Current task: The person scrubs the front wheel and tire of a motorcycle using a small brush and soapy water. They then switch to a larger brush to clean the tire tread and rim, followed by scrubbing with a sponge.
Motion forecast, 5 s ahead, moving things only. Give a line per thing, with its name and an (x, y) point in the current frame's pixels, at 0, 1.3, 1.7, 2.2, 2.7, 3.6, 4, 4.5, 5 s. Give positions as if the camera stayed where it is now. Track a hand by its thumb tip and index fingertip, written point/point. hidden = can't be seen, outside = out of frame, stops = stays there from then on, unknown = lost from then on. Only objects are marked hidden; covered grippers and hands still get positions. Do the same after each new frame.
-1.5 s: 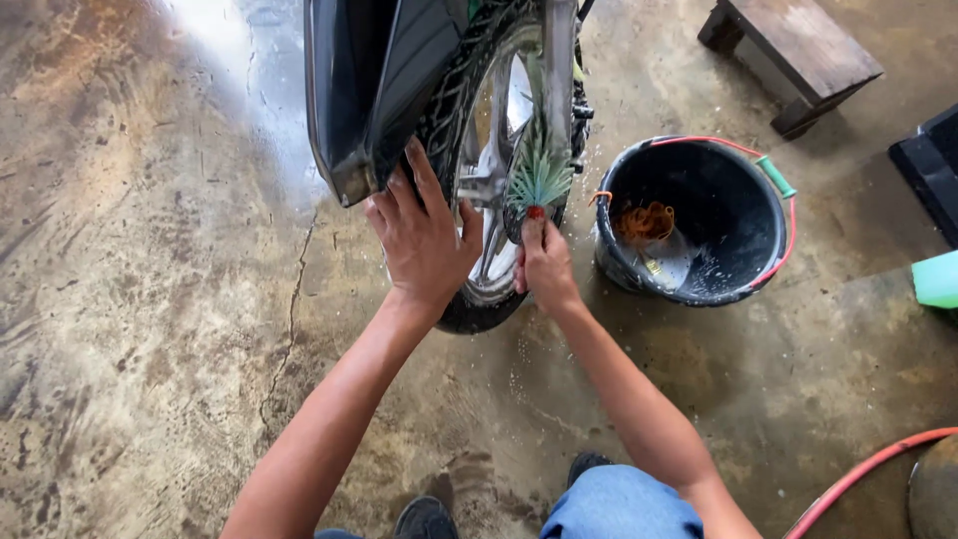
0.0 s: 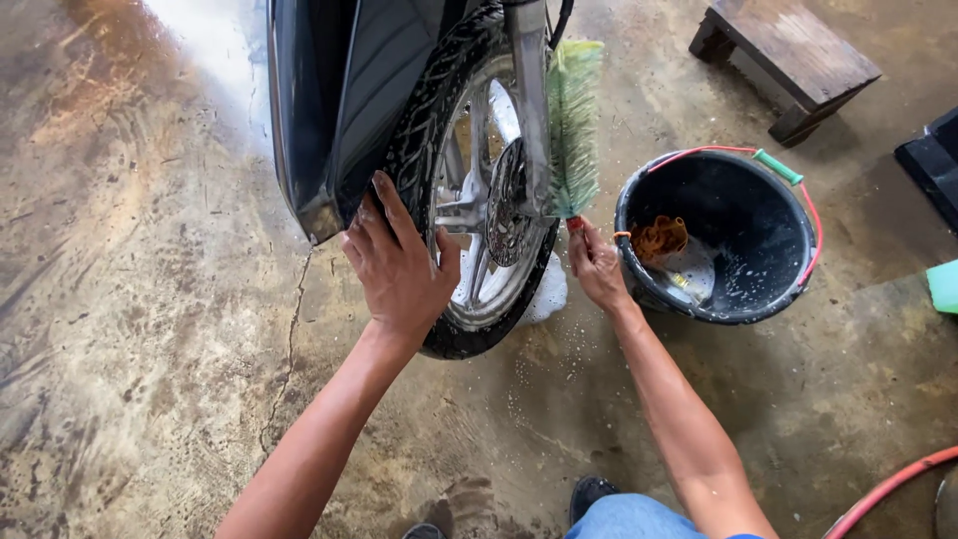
green bristle brush with red handle: (573, 150) (542, 269) (520, 276) (525, 261) (538, 253) (575, 195) (573, 170) (574, 193) (572, 226)
left hand: (440, 230)/(381, 175) (441, 235)/(401, 178) stops
right hand: (573, 235)/(566, 219) (529, 326)/(513, 329) (502, 324)/(491, 335) (508, 304)/(497, 304) (515, 308)/(526, 282) (572, 270)/(570, 266) (592, 236)/(565, 257) (582, 263)/(568, 266) (569, 288)/(560, 294)

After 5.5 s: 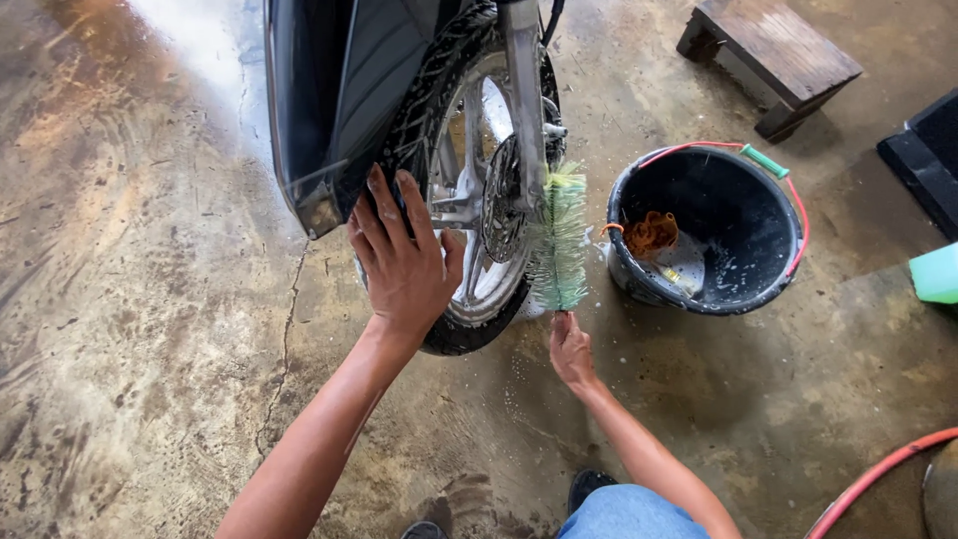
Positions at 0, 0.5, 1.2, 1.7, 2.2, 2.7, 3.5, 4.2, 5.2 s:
green bristle brush with red handle: (561, 255) (559, 247) (739, 241) (721, 228) stops
orange washing cloth: (650, 234) (650, 234) (650, 234) (650, 234) (680, 231) (716, 229) (558, 94) (556, 74) (439, 230)
motorcycle front wheel: (465, 187) (464, 183) (465, 201) (488, 187) (488, 187) (488, 187) (488, 187) (488, 187) (508, 181)
left hand: (441, 227)/(403, 173) (444, 227)/(432, 179) (552, 301)/(556, 259) (641, 267)/(623, 225) (640, 268)/(633, 224) (678, 255)/(668, 240) (536, 144)/(539, 131) (529, 146)/(535, 110) (457, 229)/(420, 168)
right hand: (552, 313)/(550, 318) (554, 310)/(546, 316) (783, 238)/(787, 229) (643, 286)/(641, 267) (635, 273)/(637, 272) (742, 203)/(718, 199) (555, 104)/(561, 67) (541, 102)/(553, 64) (418, 250)/(432, 205)

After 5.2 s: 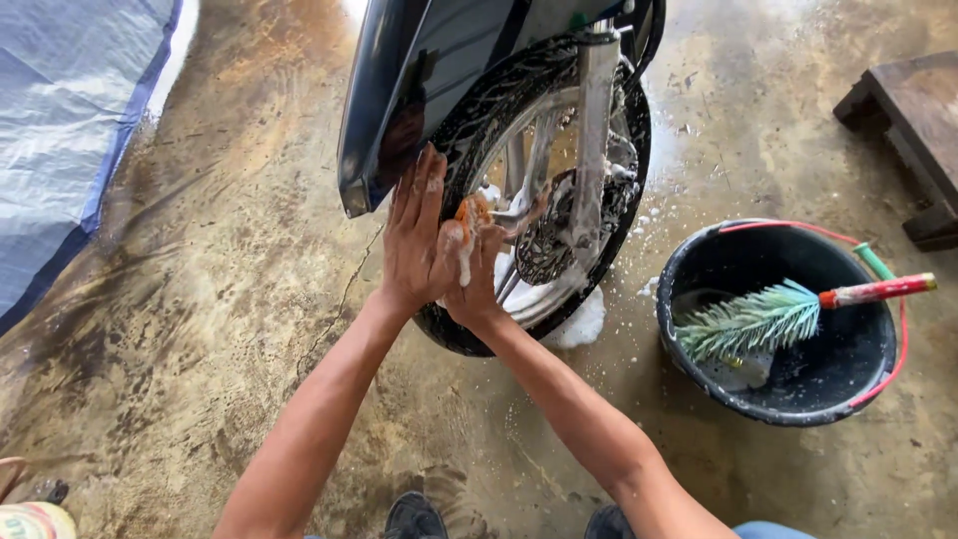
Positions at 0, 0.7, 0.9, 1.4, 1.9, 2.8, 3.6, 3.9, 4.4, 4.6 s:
orange washing cloth: (470, 222) (436, 255) (475, 156) (457, 295) (455, 233) (470, 326) (499, 338) (517, 318) (543, 306) (504, 319)
motorcycle front wheel: (536, 192) (514, 216) (526, 202) (532, 203) (523, 206) (527, 224) (512, 208) (510, 204) (514, 197) (512, 184)
left hand: (463, 224)/(447, 157) (411, 282)/(405, 221) (418, 284)/(406, 232) (388, 295)/(413, 234) (405, 315)/(407, 243) (438, 299)/(401, 251) (445, 296)/(388, 273) (446, 300)/(380, 283) (455, 306)/(389, 296) (462, 311)/(396, 309)
right hand: (442, 235)/(468, 196) (426, 268)/(463, 210) (480, 151)/(520, 105) (452, 306)/(479, 247) (455, 229)/(467, 199) (454, 335)/(457, 296) (490, 324)/(493, 320) (526, 301)/(508, 296) (533, 296)/(533, 283) (493, 345)/(493, 312)

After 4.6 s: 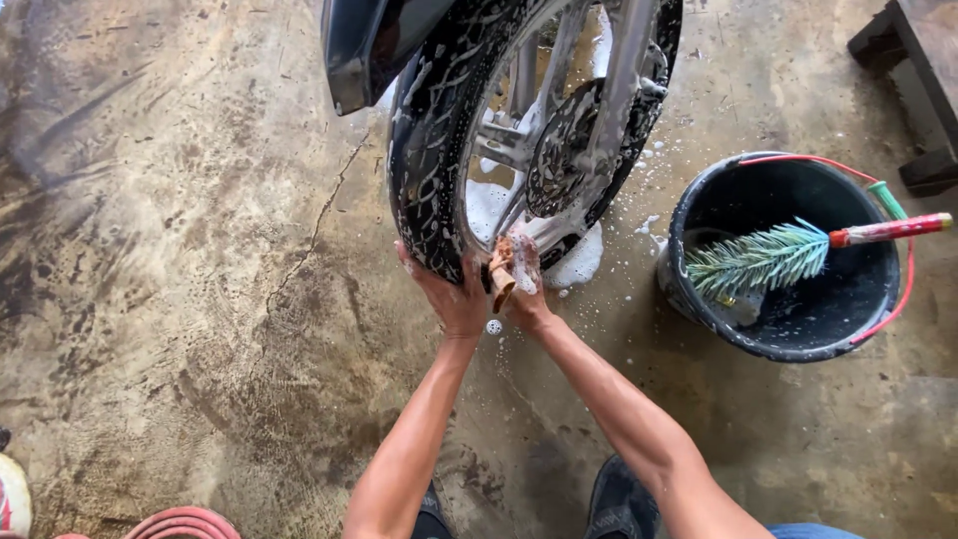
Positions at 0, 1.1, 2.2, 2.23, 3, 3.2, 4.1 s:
orange washing cloth: (506, 269) (511, 268) (529, 287) (533, 280) (569, 256) (552, 253) (501, 275)
motorcycle front wheel: (536, 120) (550, 127) (551, 133) (551, 133) (547, 137) (546, 129) (545, 126)
left hand: (474, 255)/(406, 249) (460, 187)/(415, 130) (438, 189)/(401, 142) (436, 189)/(400, 142) (435, 201)/(400, 165) (438, 195)/(392, 169) (396, 223)/(390, 169)
right hand: (494, 295)/(494, 262) (501, 264)/(500, 235) (513, 260)/(532, 240) (519, 258)/(534, 236) (577, 234)/(580, 225) (555, 242)/(567, 210) (494, 286)/(488, 256)

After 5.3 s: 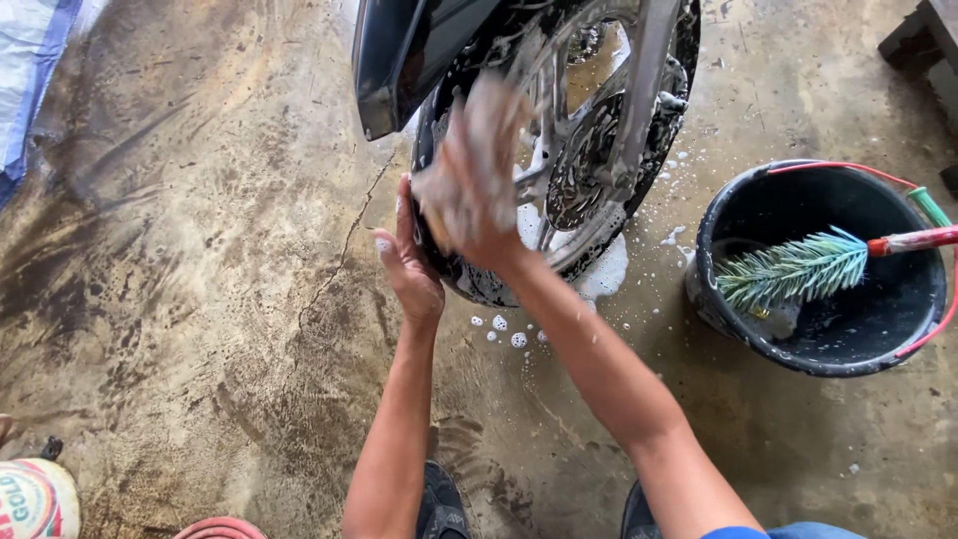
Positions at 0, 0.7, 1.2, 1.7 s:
orange washing cloth: (454, 187) (459, 199) (527, 272) (572, 262)
left hand: (371, 238)/(401, 179) (394, 235)/(402, 183) (472, 239)/(410, 205) (477, 228)/(420, 231)
right hand: (435, 159)/(440, 107) (448, 198)/(472, 150) (507, 270)/(512, 262) (568, 243)/(573, 232)

